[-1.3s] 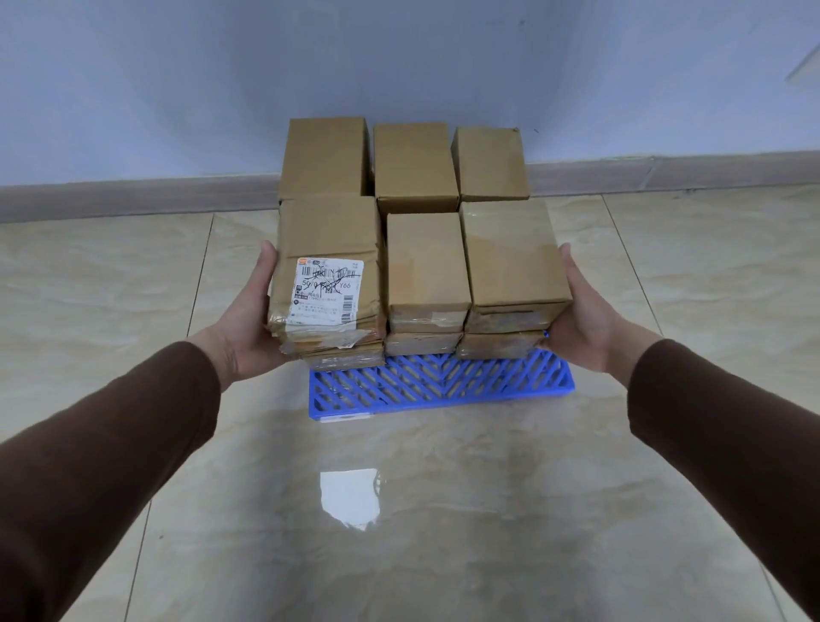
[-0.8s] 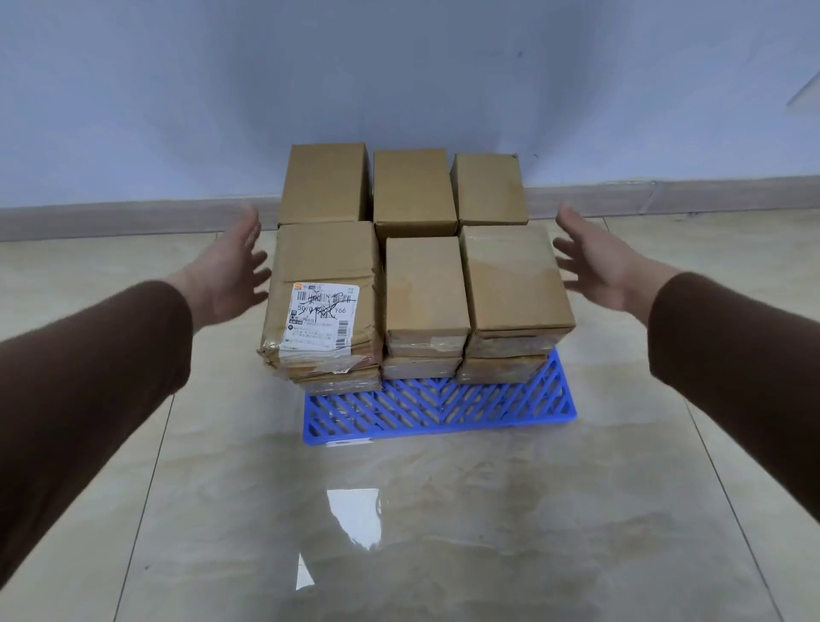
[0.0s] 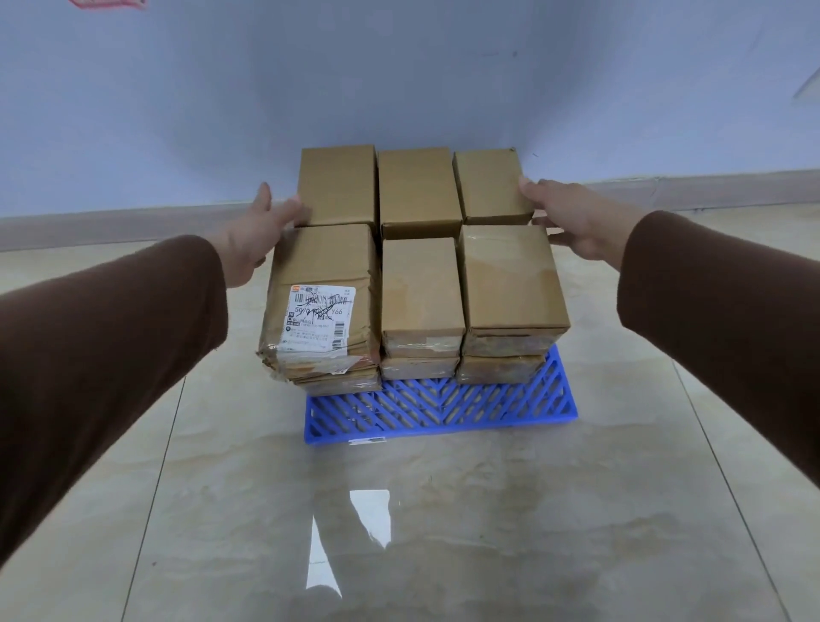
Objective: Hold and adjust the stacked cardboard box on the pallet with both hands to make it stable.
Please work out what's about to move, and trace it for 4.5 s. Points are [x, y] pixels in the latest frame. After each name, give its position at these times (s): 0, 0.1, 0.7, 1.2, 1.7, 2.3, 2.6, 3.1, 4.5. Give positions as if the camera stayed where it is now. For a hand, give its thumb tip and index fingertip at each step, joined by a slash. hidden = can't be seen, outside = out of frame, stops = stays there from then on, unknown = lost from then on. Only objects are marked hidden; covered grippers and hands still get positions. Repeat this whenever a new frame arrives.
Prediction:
left hand: [304, 188]/[269, 181] [280, 204]/[253, 207] [294, 342]/[294, 364] [331, 327]/[373, 353] [335, 319]/[375, 345] [323, 327]/[350, 346] [322, 323]/[354, 343] [272, 299]/[292, 312] [315, 169]/[323, 205]
right hand: [516, 174]/[514, 196] [530, 193]/[535, 200] [431, 357]/[419, 345] [430, 319]/[413, 344] [426, 300]/[411, 339] [567, 313]/[533, 331] [558, 305]/[520, 321] [581, 293]/[547, 302] [521, 165]/[496, 194]

